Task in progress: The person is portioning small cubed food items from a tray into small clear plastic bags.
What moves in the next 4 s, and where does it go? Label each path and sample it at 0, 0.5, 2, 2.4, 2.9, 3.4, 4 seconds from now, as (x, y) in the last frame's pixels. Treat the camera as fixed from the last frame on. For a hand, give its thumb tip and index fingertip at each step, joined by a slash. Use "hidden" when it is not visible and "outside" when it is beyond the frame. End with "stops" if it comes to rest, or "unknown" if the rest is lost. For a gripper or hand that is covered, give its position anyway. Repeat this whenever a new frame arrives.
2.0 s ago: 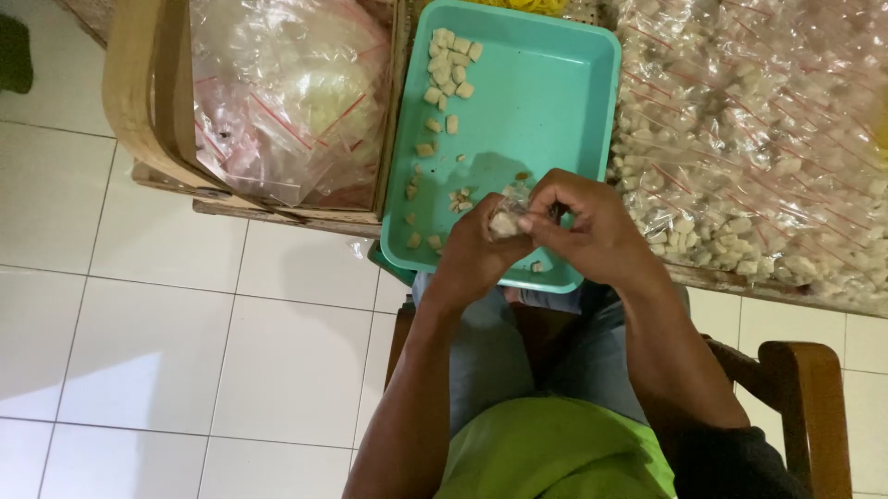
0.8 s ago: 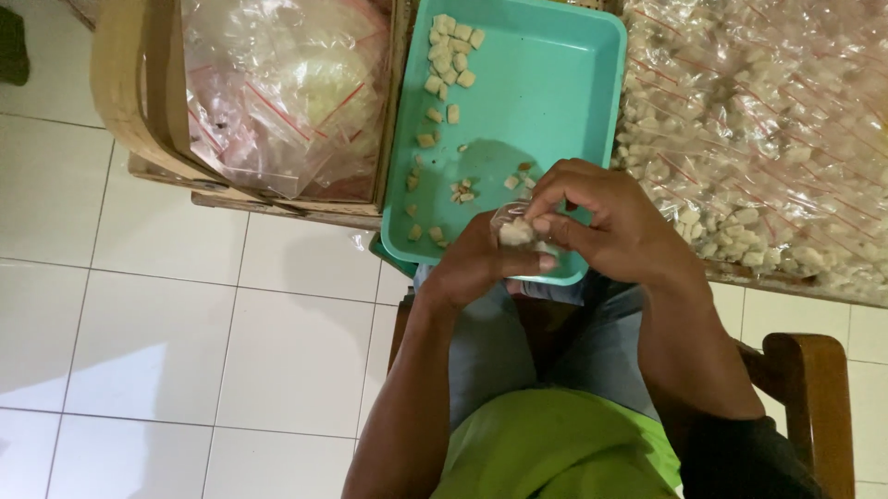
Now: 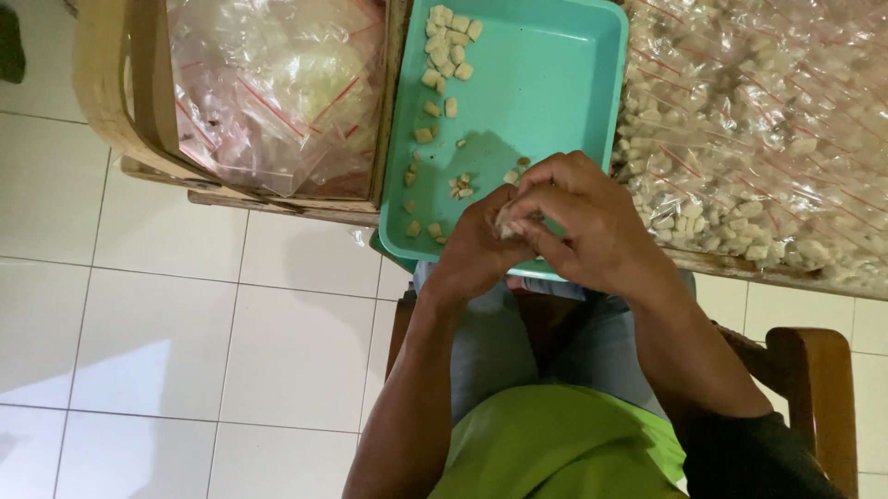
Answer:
small clear plastic bag of food cubes: (506, 222) (469, 200) (486, 205) (483, 204) stops
left hand: (549, 233)/(542, 216) (503, 189)/(491, 190) (513, 201)/(503, 197) (516, 197)/(508, 200) (512, 198)/(505, 198) (511, 204)/(504, 198) (505, 204)/(504, 200)
right hand: (515, 221)/(512, 213) (507, 207)/(497, 149) (518, 177)/(513, 158) (492, 180)/(486, 168) (498, 196)/(492, 185) (490, 201)/(494, 195) (492, 207)/(488, 195)

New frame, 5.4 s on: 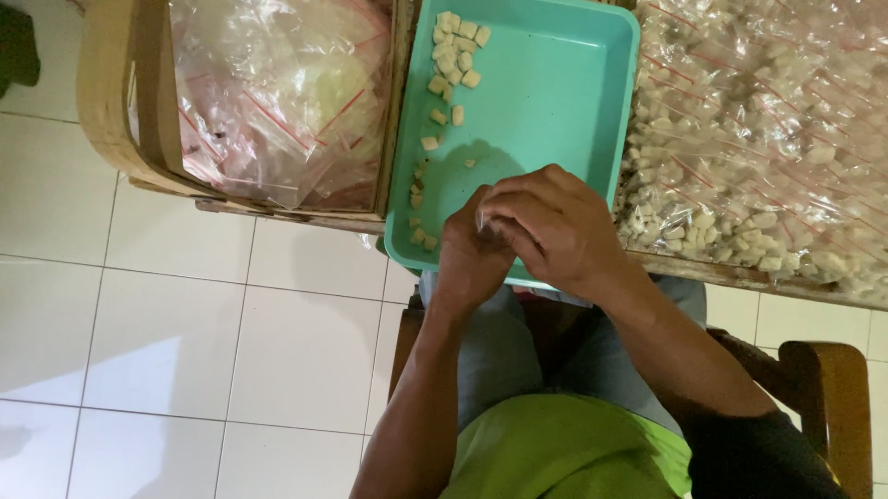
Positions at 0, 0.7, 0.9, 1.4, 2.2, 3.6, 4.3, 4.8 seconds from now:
left hand: (520, 223)/(508, 224) (524, 223)/(513, 229) (525, 225)/(517, 227) (521, 223)/(514, 228) (512, 207)/(509, 202) (496, 202)/(490, 196) (517, 217)/(518, 215) (518, 221)/(517, 222)
right hand: (487, 217)/(483, 209) (494, 222)/(490, 211) (504, 221)/(492, 213) (482, 240)/(482, 232) (554, 172)/(543, 164) (449, 126)/(448, 120) (504, 217)/(504, 201) (495, 214)/(489, 200)

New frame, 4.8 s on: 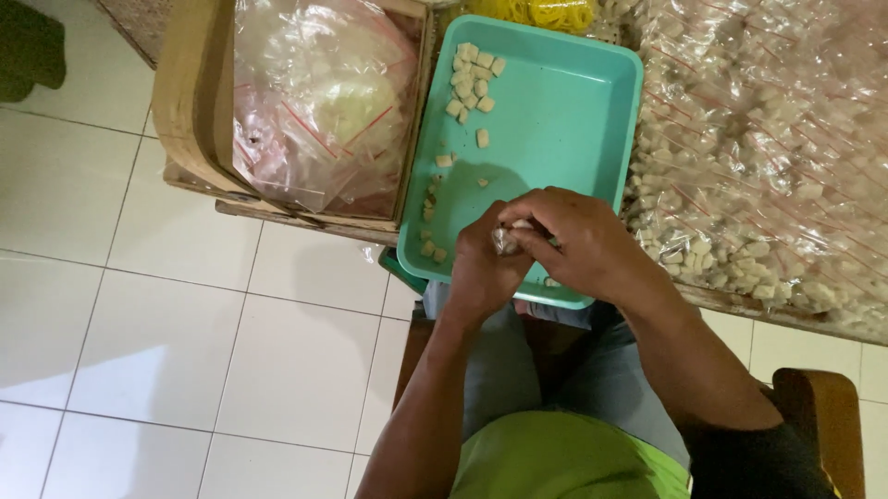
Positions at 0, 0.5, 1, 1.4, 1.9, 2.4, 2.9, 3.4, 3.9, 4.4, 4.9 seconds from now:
small clear plastic bag of food cubes: (502, 241) (501, 240) (508, 243) (509, 239) (510, 234) (519, 247) (556, 249) (556, 260) (555, 250) stops
left hand: (529, 235)/(528, 235) (536, 239)/(528, 237) (545, 245)/(533, 240) (535, 253)/(535, 236) (558, 241)/(532, 209) (511, 205)/(537, 199) (541, 229)/(550, 221) (543, 233)/(537, 242) (538, 220)/(533, 221) (549, 227)/(547, 214) (561, 236)/(557, 241)
right hand: (509, 225)/(504, 213) (505, 232)/(502, 218) (517, 237)/(508, 223) (505, 250)/(508, 243) (531, 221)/(522, 206) (520, 264)/(527, 221) (569, 251)/(564, 228) (577, 256)/(561, 247) (570, 247)/(557, 242) (561, 250)/(551, 240) (557, 253)/(568, 218)

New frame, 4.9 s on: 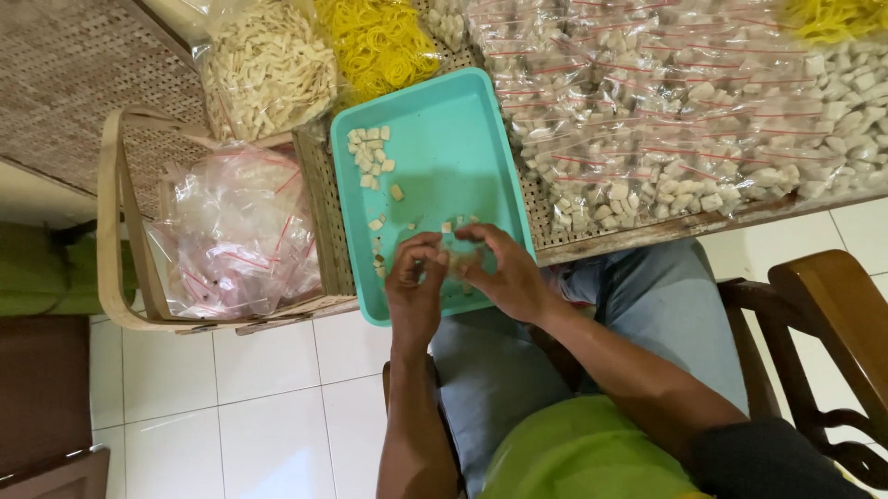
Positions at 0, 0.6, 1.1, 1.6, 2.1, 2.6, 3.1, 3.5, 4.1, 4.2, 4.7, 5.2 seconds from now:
small clear plastic bag of food cubes: (451, 263) (466, 274) (478, 279) (487, 276) (480, 288) (476, 265) (493, 271) (497, 274) (554, 265) (574, 233) (573, 213) (562, 198)
left hand: (444, 252)/(442, 257) (461, 259)/(456, 268) (470, 264)/(461, 271) (476, 266)/(471, 271) (472, 267)/(455, 276) (498, 274)/(491, 259) (515, 279)/(508, 269) (517, 280)/(512, 267) (541, 300)/(532, 270) (536, 297)/(530, 266) (535, 293)/(530, 267) (531, 292)/(529, 269)
right hand: (451, 266)/(456, 232) (473, 257)/(468, 259) (485, 257)/(475, 253) (494, 255)/(487, 252) (480, 266)/(479, 263) (499, 253)/(493, 251) (514, 257)/(511, 241) (572, 232)/(575, 201) (565, 250)/(563, 246) (588, 221)/(585, 221) (581, 226)/(600, 193) (566, 221)/(578, 191)

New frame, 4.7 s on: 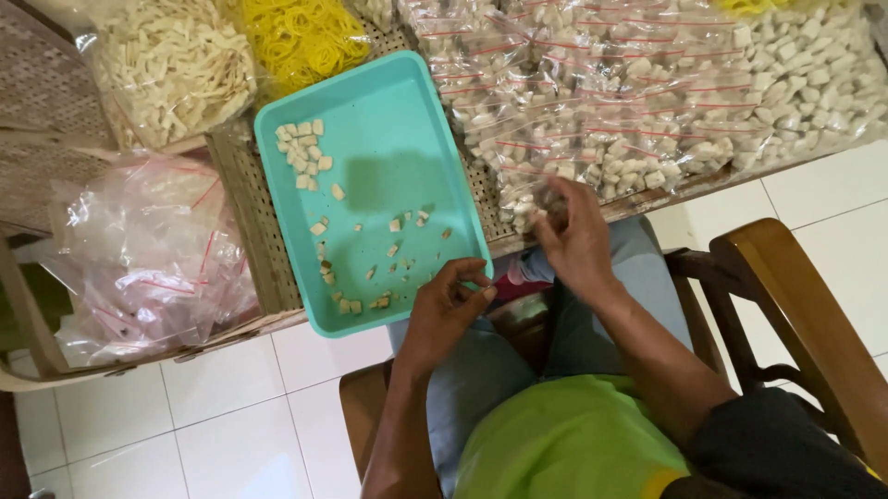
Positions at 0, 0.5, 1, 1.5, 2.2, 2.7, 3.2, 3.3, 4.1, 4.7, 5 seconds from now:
small clear plastic bag of food cubes: (522, 202) (510, 187) hidden hidden hidden hidden hidden hidden hidden hidden hidden
small empty clear plastic bag: hidden hidden hidden hidden hidden hidden hidden hidden hidden (93, 258) (69, 250)
bunch of pale food cubes: (302, 151) (302, 151) (302, 151) (302, 151) (332, 235) (371, 286) stops
left hand: (489, 291)/(483, 263) (485, 290)/(482, 265) (411, 256)/(413, 267) (456, 285)/(451, 292) (456, 283)/(450, 275) (453, 283)/(447, 281) (441, 282)/(439, 283) (439, 279)/(436, 282) (213, 283)/(205, 284) (108, 268)/(112, 254) (73, 263)/(80, 258)
right hand: (531, 215)/(547, 180) (516, 210)/(525, 179) (509, 219)/(504, 199) (334, 195)/(314, 165) (330, 241)/(314, 224) (429, 245)/(400, 243) (511, 308)/(504, 303) (531, 318)/(523, 315) (533, 352)/(526, 359) (546, 326)/(540, 334) (537, 333)/(530, 338)

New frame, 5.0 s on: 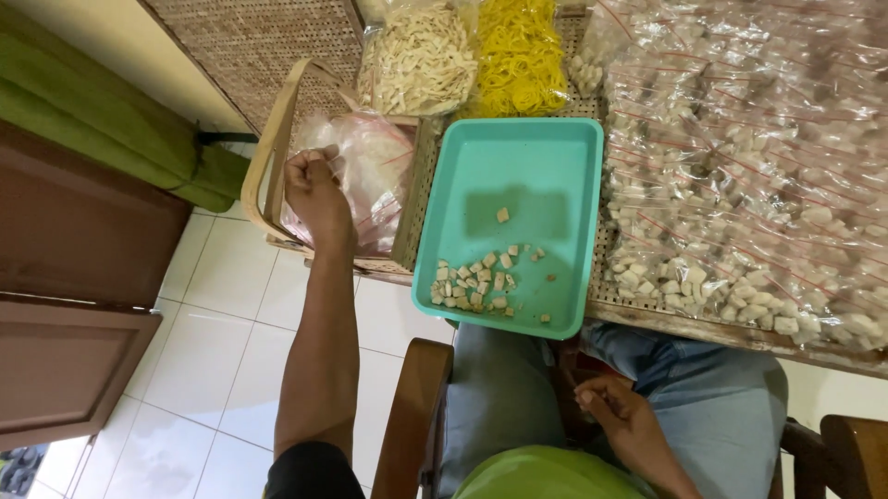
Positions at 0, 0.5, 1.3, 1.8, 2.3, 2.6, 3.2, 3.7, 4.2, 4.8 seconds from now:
small empty clear plastic bag: (319, 150) (528, 287) (575, 327) (568, 325) (558, 303) (564, 314) (541, 316) (553, 318) (550, 317) (573, 341)
left hand: (316, 159)/(322, 158) (514, 268)/(512, 281) (564, 320)/(562, 295) (563, 330)/(559, 324) (552, 313)/(549, 314) (558, 340)/(560, 278) (556, 331)/(549, 307) (554, 329)/(554, 306) (547, 325)/(553, 289) (573, 345)/(577, 316)
right hand: (586, 394)/(578, 397) (574, 323)/(574, 294) (582, 301)/(582, 324) (571, 295)/(572, 315) (570, 296)/(569, 293) (562, 296)/(567, 304) (536, 315)/(538, 310) (548, 311)/(537, 302) (547, 306)/(535, 304) (540, 260)/(528, 235)

